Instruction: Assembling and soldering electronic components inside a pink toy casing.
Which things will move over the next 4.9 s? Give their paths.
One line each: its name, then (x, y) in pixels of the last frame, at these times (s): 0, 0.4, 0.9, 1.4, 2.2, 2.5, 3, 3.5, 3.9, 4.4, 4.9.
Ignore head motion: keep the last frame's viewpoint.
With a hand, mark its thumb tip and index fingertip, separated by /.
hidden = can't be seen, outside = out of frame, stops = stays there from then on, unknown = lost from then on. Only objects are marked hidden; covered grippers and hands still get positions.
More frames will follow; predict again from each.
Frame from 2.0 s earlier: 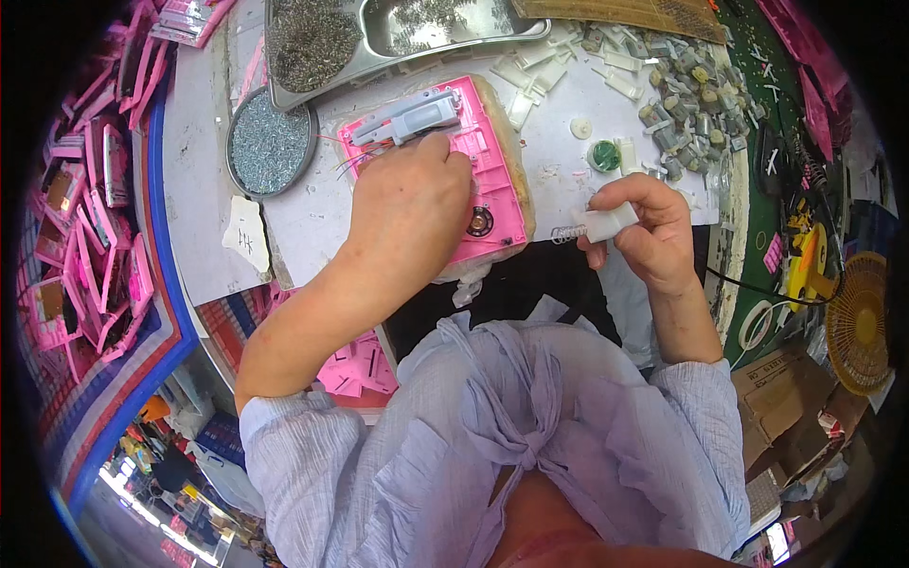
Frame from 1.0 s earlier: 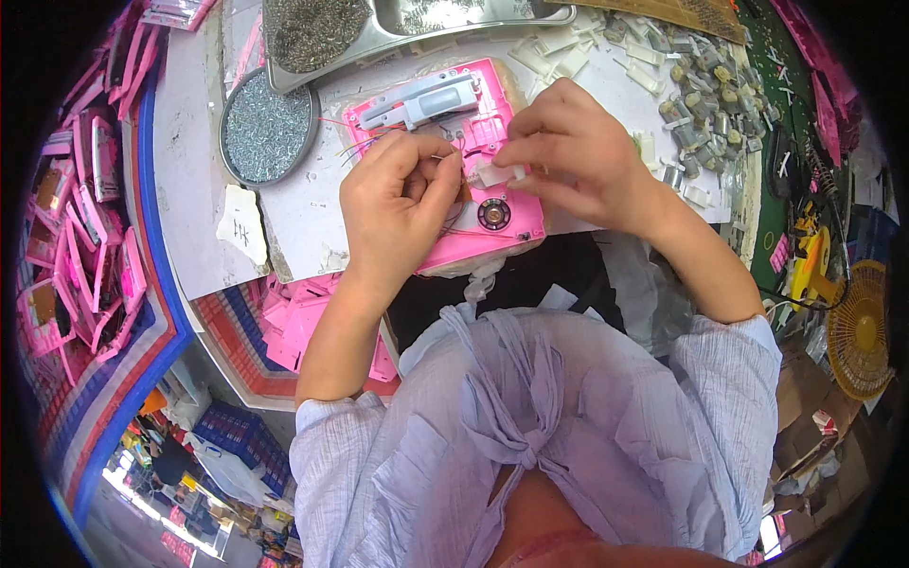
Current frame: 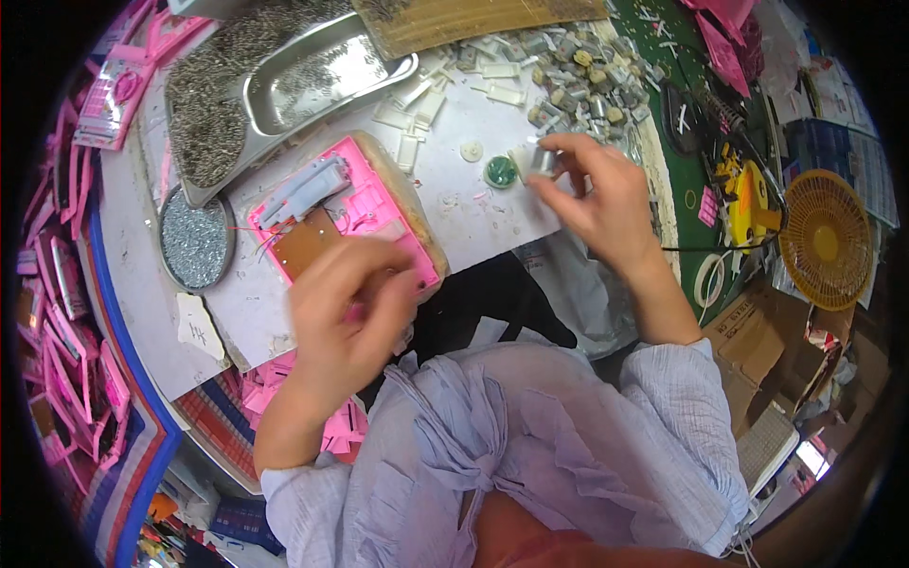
small silver motor: (540, 160) (458, 251) (534, 208) (519, 208) (527, 173) (510, 169) (503, 165) (511, 176) (435, 261) (425, 277) (405, 305)
left hand: (412, 280)/(409, 248) (470, 268)/(449, 256) (503, 118)/(509, 99) outside (385, 121)/(386, 122) (349, 275)/(346, 264) (355, 305)/(361, 295) (407, 287)/(409, 274) (426, 292)/(408, 260) (411, 294)/(404, 286) (400, 314)/(383, 305)
right hand: (531, 188)/(539, 151) (482, 263)/(469, 232) (550, 219)/(558, 204) (537, 223)/(513, 182) (549, 183)/(526, 126) (534, 174)/(503, 151) (526, 170)/(496, 141) (516, 208)/(493, 163) (446, 291)/(409, 246) (433, 286)/(402, 239) (429, 317)/(413, 306)

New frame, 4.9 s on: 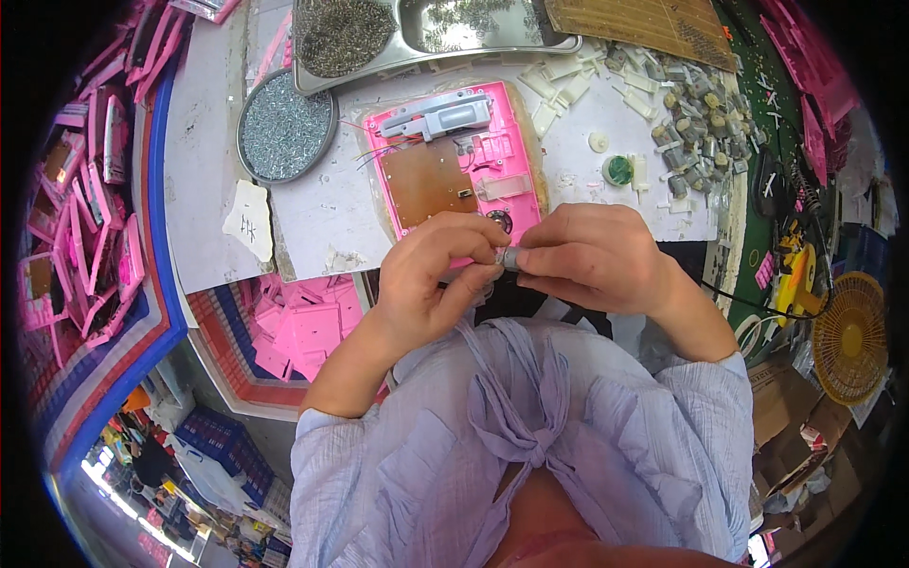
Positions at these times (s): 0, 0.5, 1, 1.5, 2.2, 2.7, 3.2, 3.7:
small silver motor: (510, 258) (511, 239) (511, 156) (499, 147) hidden hidden hidden hidden
left hand: (498, 267)/(488, 252) (486, 254)/(477, 239) (477, 259)/(489, 209) (420, 195)/(415, 191) (418, 199)/(411, 196) (403, 195)/(395, 192) (408, 194)/(396, 192) (360, 198)/(343, 181)
right hand: (526, 279)/(527, 261) (531, 252)/(529, 235) (525, 170)/(513, 134) (513, 153)/(506, 132) (440, 171)/(429, 159) (459, 160)/(444, 152) (430, 160)/(424, 147) (463, 150)/(450, 143)

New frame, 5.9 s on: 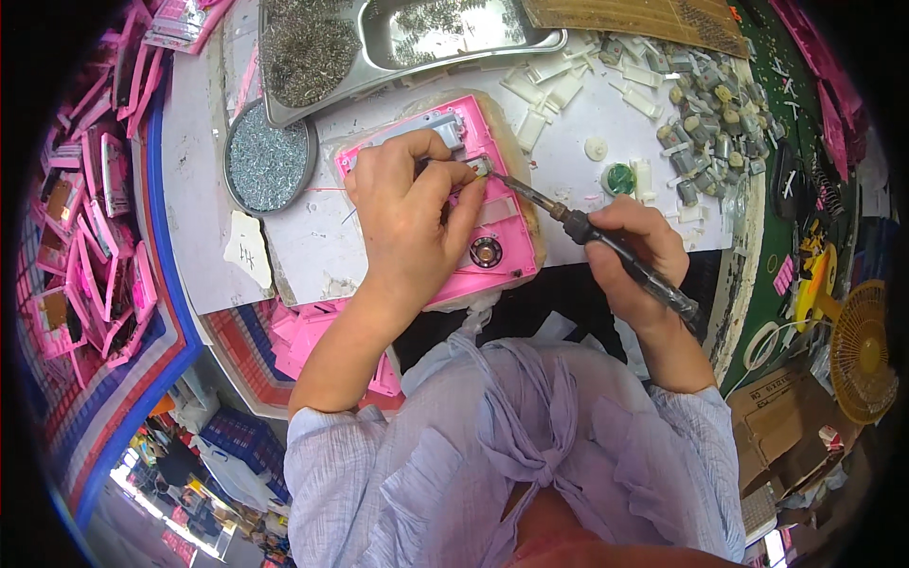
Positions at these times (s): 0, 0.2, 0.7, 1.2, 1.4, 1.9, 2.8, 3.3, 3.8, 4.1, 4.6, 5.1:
right hand: (582, 247)/(596, 214) (576, 246)/(590, 213) (576, 258)/(593, 234) (579, 248)/(600, 220) (578, 241)/(596, 213) (570, 251)/(586, 223) (566, 250)/(581, 225) (584, 243)/(595, 228) (581, 239)/(597, 219) (575, 235)/(587, 213) (565, 234)/(576, 212) (563, 238)/(568, 220)

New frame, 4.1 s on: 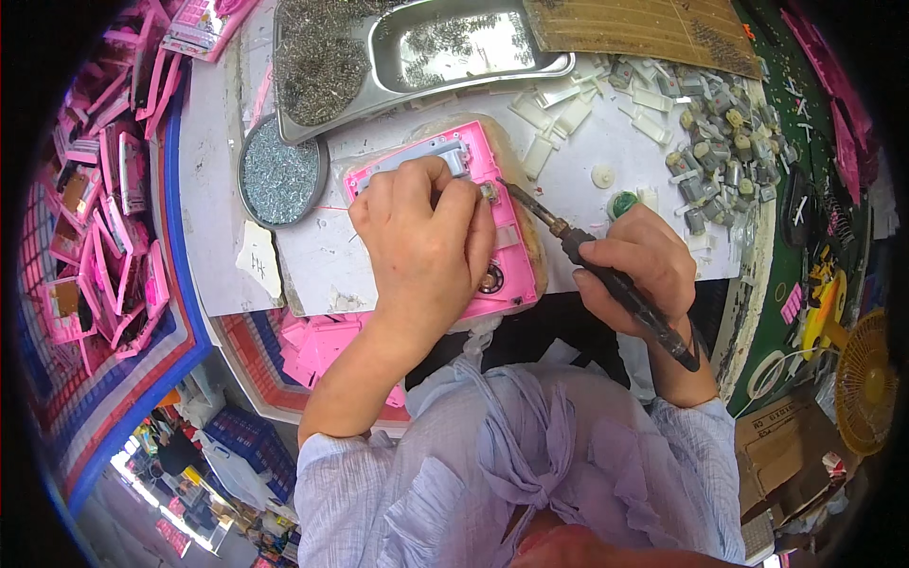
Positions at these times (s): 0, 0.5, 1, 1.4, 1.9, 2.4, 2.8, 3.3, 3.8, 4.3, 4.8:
black soldering iron: (584, 250) (574, 249) (570, 253) (582, 254) (601, 251) (607, 249) (609, 248) (592, 231) (444, 139) (463, 136) (457, 128)
left hand: (478, 208)/(470, 203) (479, 204)/(472, 193) (479, 204)/(473, 191) (478, 202)/(472, 189) (479, 202)/(467, 201) (479, 202)/(466, 201) (482, 214)/(465, 188) (386, 214)/(378, 203) (417, 193)/(413, 187) (433, 206)/(432, 194) (428, 200)/(437, 196)
right hand: (577, 264)/(587, 244) (567, 263)/(577, 243) (565, 267)/(569, 251) (575, 266)/(583, 252) (592, 263)/(606, 249) (599, 261)/(613, 245) (600, 262)/(617, 245) (580, 255)/(599, 216) (436, 202)/(403, 125) (451, 189)/(417, 124) (452, 186)/(417, 123)

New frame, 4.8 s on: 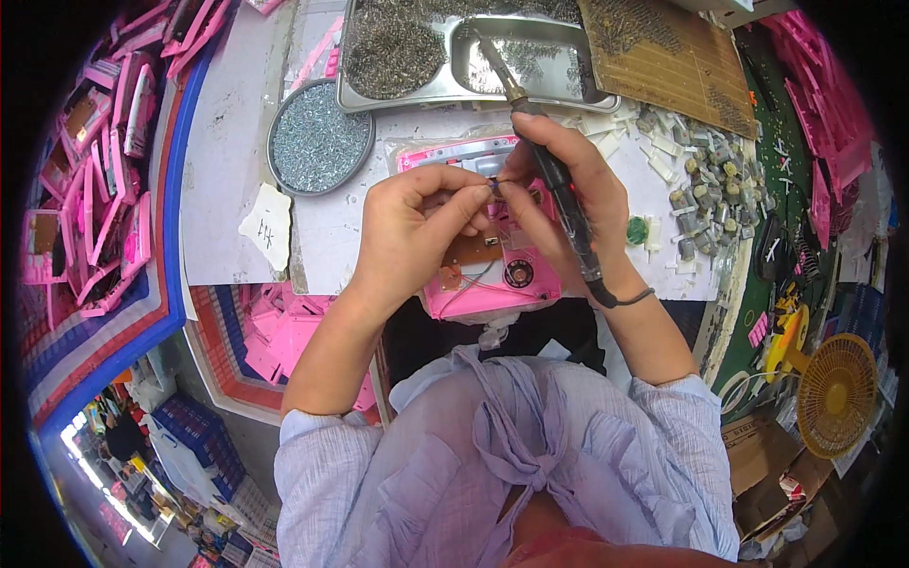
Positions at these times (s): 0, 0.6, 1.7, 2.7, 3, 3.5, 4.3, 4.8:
black soldering iron: (537, 135) (599, 198) (561, 244) (573, 241) (564, 238) (562, 235) (598, 242) (627, 239)
left hand: (478, 194)/(484, 192) (481, 202)/(472, 202) (473, 190)/(462, 197) (476, 194)/(462, 201) (473, 192)/(460, 199) (472, 191)/(461, 199) (470, 190)/(457, 199) (503, 250)/(506, 230)
right hand: (510, 184)/(515, 121) (566, 230)/(581, 186) (554, 258)/(552, 237) (570, 256)/(568, 234) (562, 249)/(554, 229) (562, 246)/(553, 225) (591, 256)/(593, 230) (616, 252)/(624, 224)

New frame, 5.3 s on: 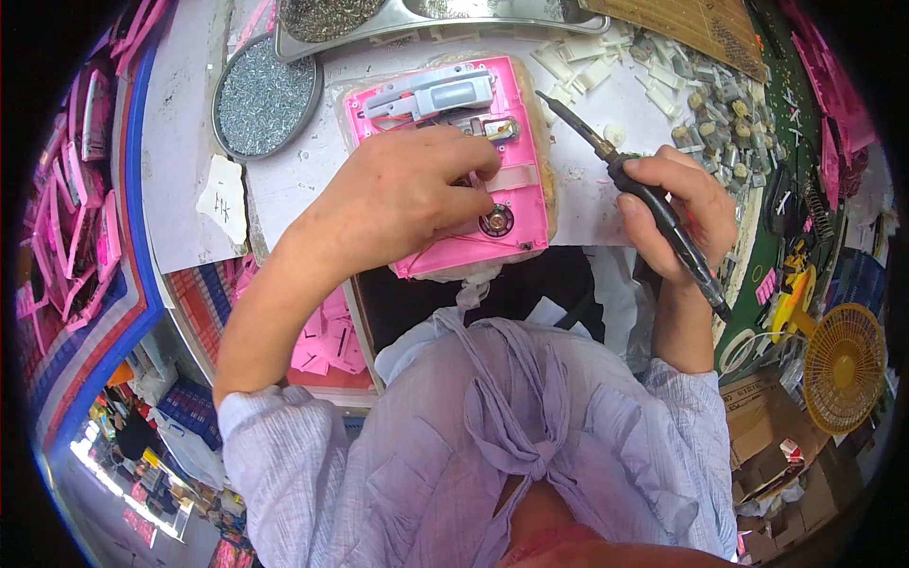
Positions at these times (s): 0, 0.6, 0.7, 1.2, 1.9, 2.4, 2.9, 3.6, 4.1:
black soldering iron: (629, 177) (648, 176) (643, 177) (589, 177) (516, 190) (556, 178) (534, 183) (533, 187) (655, 178)
left hand: (468, 216)/(481, 201) (471, 207)/(484, 192) (480, 199)/(486, 186) (466, 199)/(481, 186) (464, 182)/(462, 168) (465, 182)/(462, 169) (467, 182)/(462, 173) (466, 183)/(463, 175) (479, 195)/(472, 188)
right hand: (618, 196)/(632, 158) (631, 190)/(652, 154) (627, 193)/(647, 158) (554, 219)/(573, 167) (506, 231)/(474, 190) (526, 216)/(517, 179) (502, 217)/(494, 187) (504, 220)/(490, 196) (630, 240)/(650, 156)

